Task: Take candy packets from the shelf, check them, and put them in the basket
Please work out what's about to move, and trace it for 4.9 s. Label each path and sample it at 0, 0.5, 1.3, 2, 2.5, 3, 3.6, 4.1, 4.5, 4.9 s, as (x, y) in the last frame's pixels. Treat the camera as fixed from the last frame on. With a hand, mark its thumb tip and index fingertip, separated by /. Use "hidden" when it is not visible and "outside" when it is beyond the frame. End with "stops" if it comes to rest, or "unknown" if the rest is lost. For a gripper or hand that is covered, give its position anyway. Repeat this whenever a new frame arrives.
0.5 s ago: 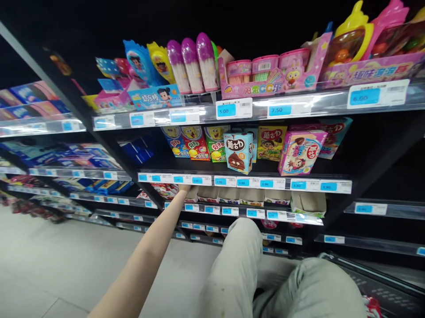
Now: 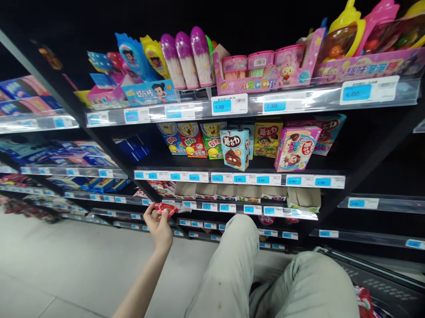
red and white candy packet: (164, 209) (273, 304) outside (318, 314) (315, 312) (295, 292) (321, 295) (336, 312) outside outside
left hand: (168, 208)/(155, 203) (265, 249)/(262, 237) (309, 271)/(310, 283) (293, 256)/(290, 273) (295, 258)/(294, 272) (306, 267)/(301, 285) (302, 265)/(304, 262) (320, 302)/(316, 266) outside/(336, 315) (324, 315)/(329, 315)

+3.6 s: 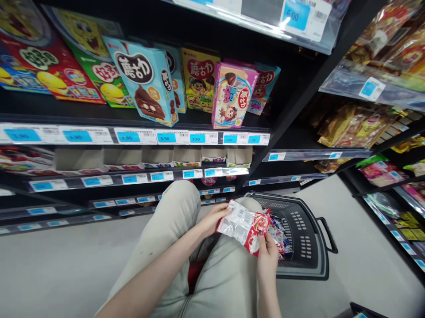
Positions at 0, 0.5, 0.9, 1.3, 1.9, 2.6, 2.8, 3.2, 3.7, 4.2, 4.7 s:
red and white candy packet: (243, 226) (251, 232) (251, 244) (248, 242) (247, 240) (258, 244) (251, 243) (251, 244) (251, 245) (245, 242) (244, 240)
left hand: (232, 210)/(235, 207) (242, 232)/(242, 208) (245, 244)/(251, 234) (243, 238)/(247, 235) (238, 235)/(241, 234) (238, 224)/(239, 226) (245, 240)/(248, 223) (241, 229)/(245, 224) (243, 231)/(237, 229) (241, 226)/(234, 228) (241, 226)/(236, 222)
right hand: (259, 233)/(255, 231) (265, 242)/(268, 236) (260, 254)/(263, 242) (259, 248)/(252, 239) (263, 243)/(256, 241) (271, 249)/(263, 246) (270, 247)/(261, 247) (264, 243)/(260, 247) (259, 239)/(264, 248) (260, 244)/(258, 249) (260, 239)/(261, 243)

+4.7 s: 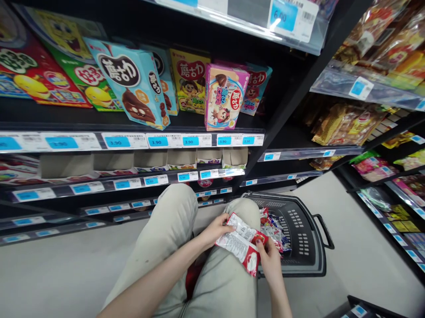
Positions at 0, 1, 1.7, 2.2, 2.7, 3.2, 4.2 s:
red and white candy packet: (241, 242) (244, 247) (250, 246) (242, 236) stops
left hand: (238, 229)/(233, 224) (239, 244)/(242, 237) (237, 227)/(243, 223) (234, 218)/(236, 218) (235, 218)/(238, 219) (235, 220)/(238, 220) (231, 216)/(232, 224)
right hand: (258, 241)/(259, 244) (257, 246)/(255, 249) (267, 242)/(260, 245) (266, 256)/(274, 236) (265, 251)/(270, 239) (265, 243)/(267, 241) (260, 239)/(257, 237)

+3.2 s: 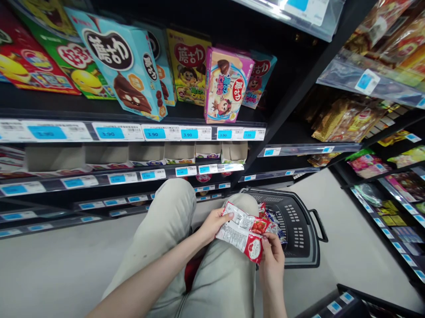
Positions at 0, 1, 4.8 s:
right hand: (264, 238)/(266, 235) (259, 233)/(256, 231) unknown

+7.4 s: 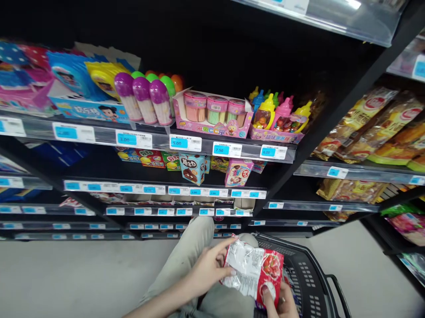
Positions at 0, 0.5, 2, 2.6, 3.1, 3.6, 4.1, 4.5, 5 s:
red and white candy packet: (253, 271) (247, 289) (240, 289) (241, 290) (241, 287) (245, 287) (246, 293) (244, 294) (239, 285)
left hand: (234, 274)/(234, 239) (240, 287)/(244, 283) (234, 274)/(234, 276) (237, 277)/(237, 276) (235, 276)/(236, 276) (238, 282)/(239, 283) (240, 286)/(242, 286) (237, 281)/(240, 281) (231, 267)/(230, 271)
right hand: (265, 286)/(272, 276) (259, 299)/(259, 290) (254, 295)/(247, 290) (255, 296)/(250, 291) (252, 299)/(246, 289) (257, 296)/(253, 290) (262, 299)/(254, 297) (262, 309)/(252, 297) (252, 290)/(246, 287)

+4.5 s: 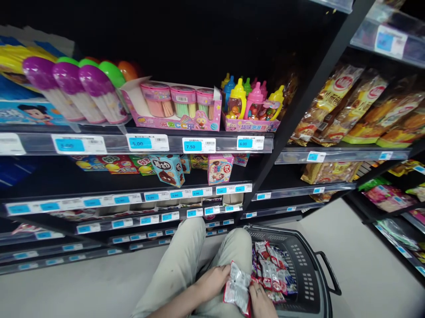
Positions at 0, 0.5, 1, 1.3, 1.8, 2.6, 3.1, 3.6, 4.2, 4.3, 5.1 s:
red and white candy packet: (239, 288) (233, 281) (234, 284) (239, 286) (233, 290) (233, 295) (236, 292) (243, 300) (241, 290) (239, 288) (239, 283)
left hand: (230, 278)/(233, 277) (223, 265)/(223, 268) (227, 266)/(222, 270) (227, 271)/(222, 273) (224, 272)/(224, 275) (229, 286)/(227, 275) (233, 281)/(230, 271) (235, 273)/(239, 279) (232, 279)/(234, 271) (230, 275)/(232, 270) (228, 267)/(231, 267)
right hand: (258, 299)/(248, 289) (246, 283)/(241, 281) (245, 279)/(242, 284) (248, 281)/(247, 289) (247, 293)/(245, 295) (241, 293)/(249, 279) (245, 288)/(258, 269) (262, 295)/(262, 273) (270, 301)/(265, 281) (268, 307)/(266, 281) (266, 301)/(267, 285)

